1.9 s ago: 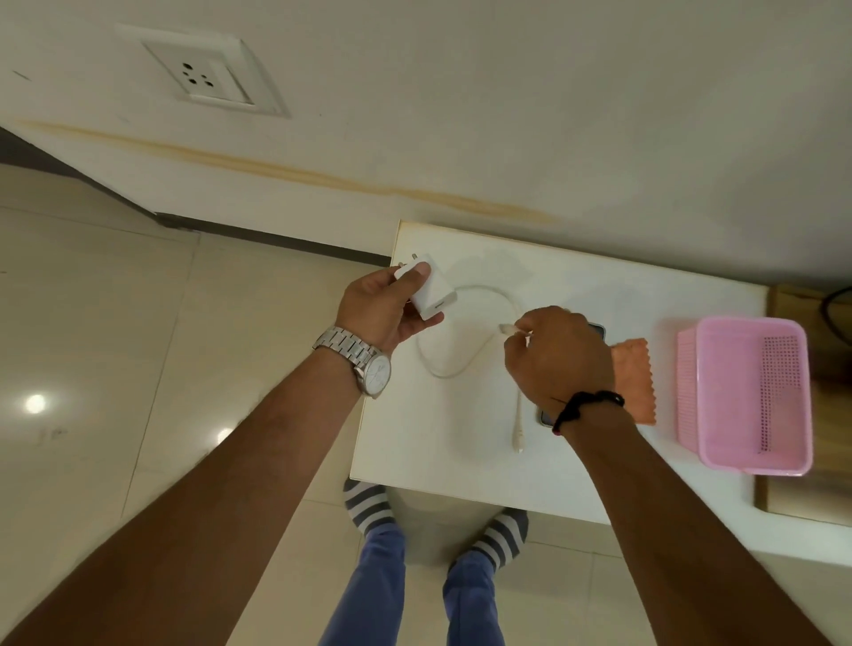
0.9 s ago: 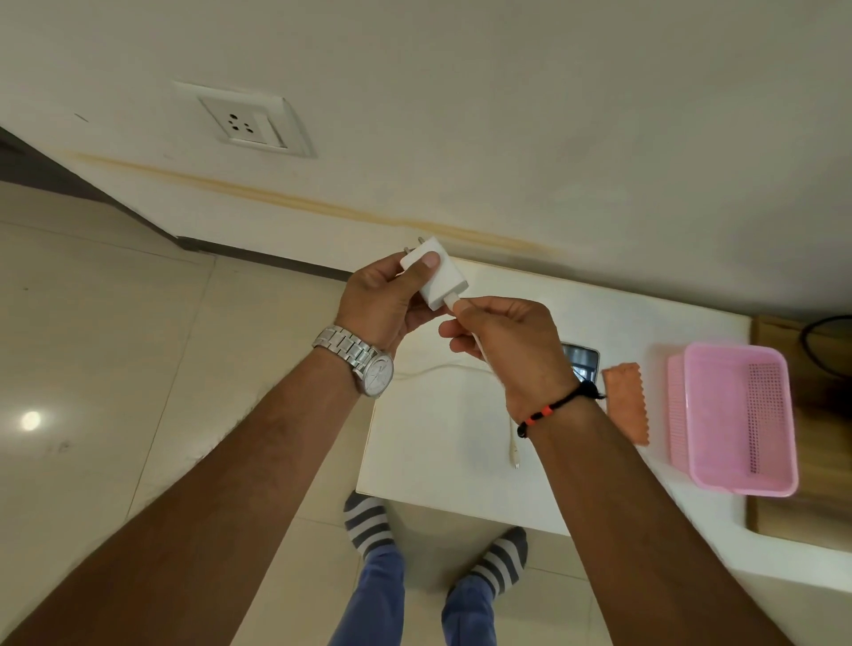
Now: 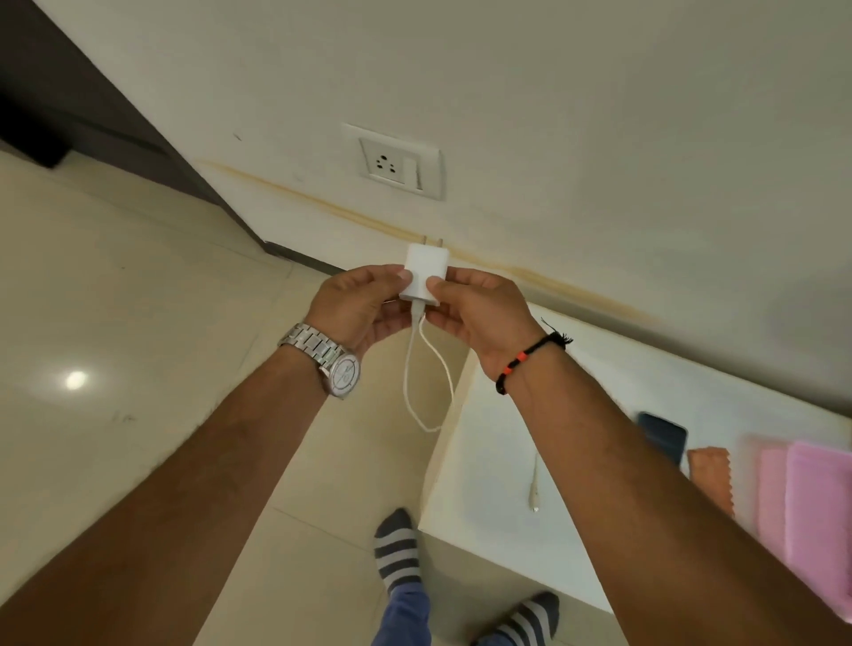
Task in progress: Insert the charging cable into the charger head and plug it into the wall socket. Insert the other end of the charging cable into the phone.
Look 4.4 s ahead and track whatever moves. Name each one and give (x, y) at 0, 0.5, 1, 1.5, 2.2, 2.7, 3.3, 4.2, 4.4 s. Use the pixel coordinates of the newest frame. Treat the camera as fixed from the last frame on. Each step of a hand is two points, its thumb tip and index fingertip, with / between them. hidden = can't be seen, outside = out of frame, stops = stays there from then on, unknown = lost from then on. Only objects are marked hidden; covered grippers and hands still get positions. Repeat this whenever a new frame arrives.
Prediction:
white charger head: (425, 273) (377, 209) (375, 201) (375, 193) (381, 185) stops
white charging cable: (441, 424) (369, 323) (347, 356) (352, 348) (359, 368) (420, 348) (542, 364) (583, 381) (545, 373)
left hand: (407, 281)/(405, 278) (359, 220)/(358, 218) (357, 209)/(356, 211) (356, 198)/(356, 203) (359, 175)/(360, 205) (347, 259)/(410, 308) (551, 386)/(573, 397) (574, 387)/(594, 384) (514, 406)/(533, 400)
right hand: (429, 284)/(431, 278) (381, 222)/(381, 216) (380, 214)/(383, 210) (379, 206)/(379, 202) (381, 194)/(384, 193) (437, 323)/(394, 355) (565, 355)/(522, 379) (679, 480)/(643, 501) (724, 491)/(701, 486)

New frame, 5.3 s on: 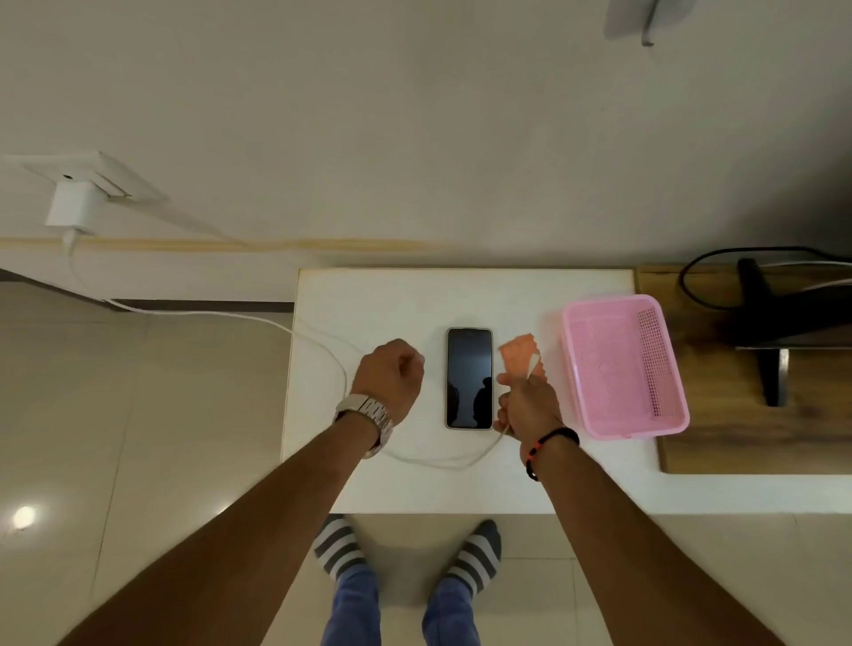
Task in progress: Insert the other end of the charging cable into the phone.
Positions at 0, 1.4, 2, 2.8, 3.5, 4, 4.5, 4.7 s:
white charging cable: (335, 360) (254, 410) (250, 402) (249, 393) (241, 388) (238, 387) (227, 366) (194, 403)
black smartphone: (469, 378) (383, 289) (366, 290) (354, 275) (363, 261) (350, 255) (286, 368) (283, 367)
left hand: (416, 358)/(418, 366) (394, 282)/(390, 287) (379, 283)/(375, 289) (372, 288)/(366, 276) (323, 252)/(398, 258) (312, 250)/(388, 257) (267, 347)/(324, 359) (258, 364)/(287, 382)
right hand: (515, 382)/(498, 382) (427, 322)/(421, 308) (412, 330)/(406, 322) (401, 359)/(389, 357) (389, 375)/(372, 383) (376, 361)/(360, 374) (336, 350)/(318, 357) (323, 357)/(312, 369)

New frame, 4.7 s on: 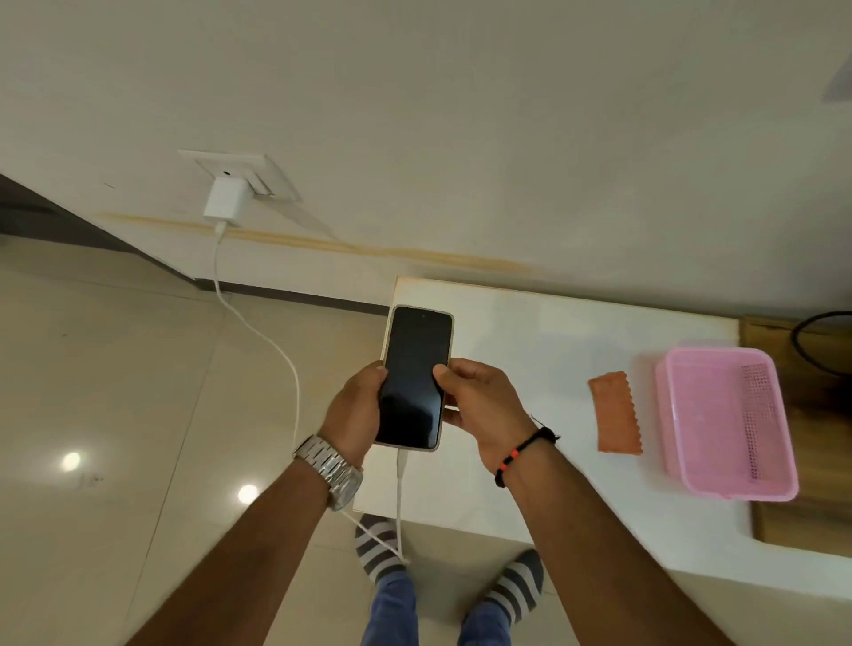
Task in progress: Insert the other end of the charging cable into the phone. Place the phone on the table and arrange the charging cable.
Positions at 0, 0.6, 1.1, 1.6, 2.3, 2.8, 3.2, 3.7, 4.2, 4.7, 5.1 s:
white charging cable: (298, 393) (304, 399) (304, 399) (304, 399) (304, 399) (294, 404) (283, 409) (284, 413) (296, 408) stops
left hand: (380, 368)/(404, 389) (397, 366)/(400, 363) (398, 369)/(401, 370) (400, 360)/(398, 367) (149, 208)/(164, 229) (212, 191)/(232, 219) (213, 192)/(232, 220) (203, 191)/(227, 216) (196, 254)/(195, 193) stops
right hand: (439, 370)/(425, 379) (443, 378)/(443, 360) (448, 374)/(446, 362) (445, 370)/(450, 357) (223, 249)/(220, 250) (208, 243)/(207, 254) (211, 243)/(210, 248) (210, 233)/(218, 253) (270, 266)/(244, 200) (298, 261)/(263, 202) (301, 257)/(270, 206)

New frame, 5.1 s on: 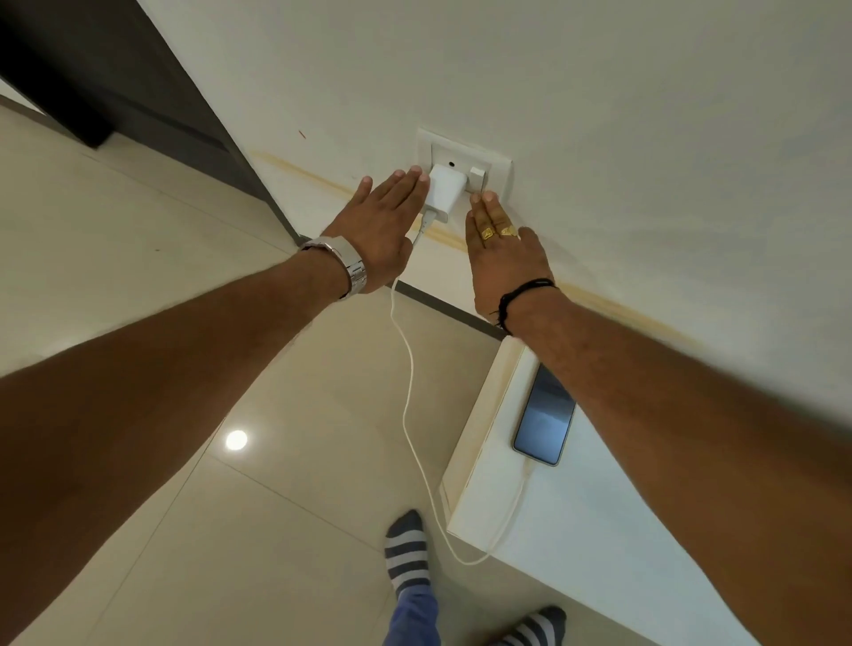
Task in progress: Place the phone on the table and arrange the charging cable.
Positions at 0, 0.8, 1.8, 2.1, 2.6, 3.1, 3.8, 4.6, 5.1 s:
white charging cable: (405, 413) (405, 413) (405, 413) (405, 413) (405, 413) (425, 415) (425, 420) (421, 407) (427, 407)
left hand: (401, 236)/(419, 176) (436, 290)/(454, 225) (520, 493)/(530, 440) (513, 512)/(519, 462) (504, 501)/(504, 485) (511, 555)/(510, 559) (503, 559)/(503, 570) (493, 559)/(492, 561) (502, 561)/(483, 562)
right hand: (491, 268)/(477, 207) (570, 335)/(555, 325) (577, 489)/(571, 476) (550, 504)/(548, 491) (518, 507)/(518, 498) (517, 517)/(514, 513) (514, 507)/(514, 509) (512, 505)/(514, 506) (508, 500)/(514, 507)

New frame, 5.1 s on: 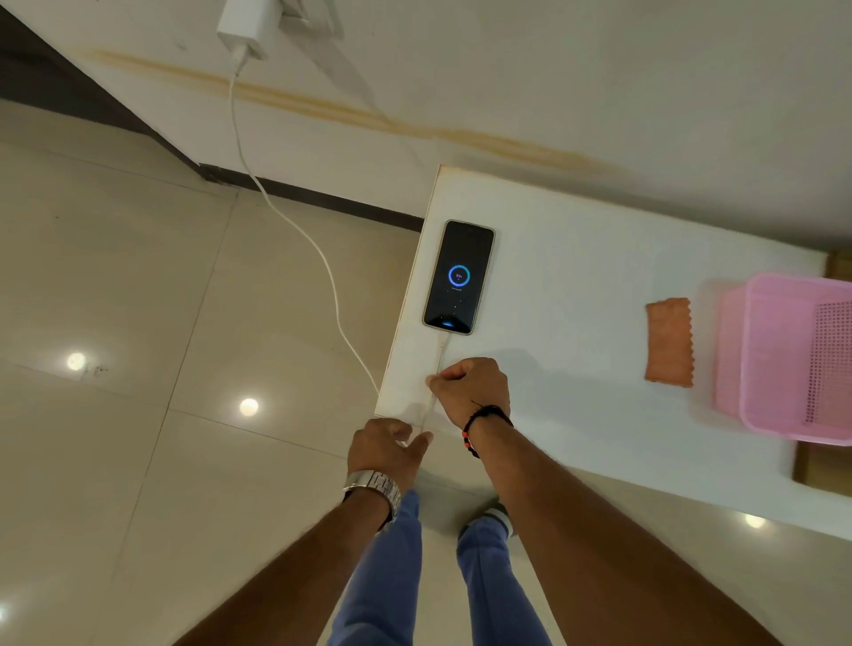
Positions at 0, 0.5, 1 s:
white charging cable: (335, 300) (341, 273) (341, 273)
left hand: (430, 429)/(415, 435) (498, 360)/(489, 367) (650, 327)/(637, 325)
right hand: (429, 372)/(438, 378) (516, 371)/(520, 371) (664, 376)/(662, 371)

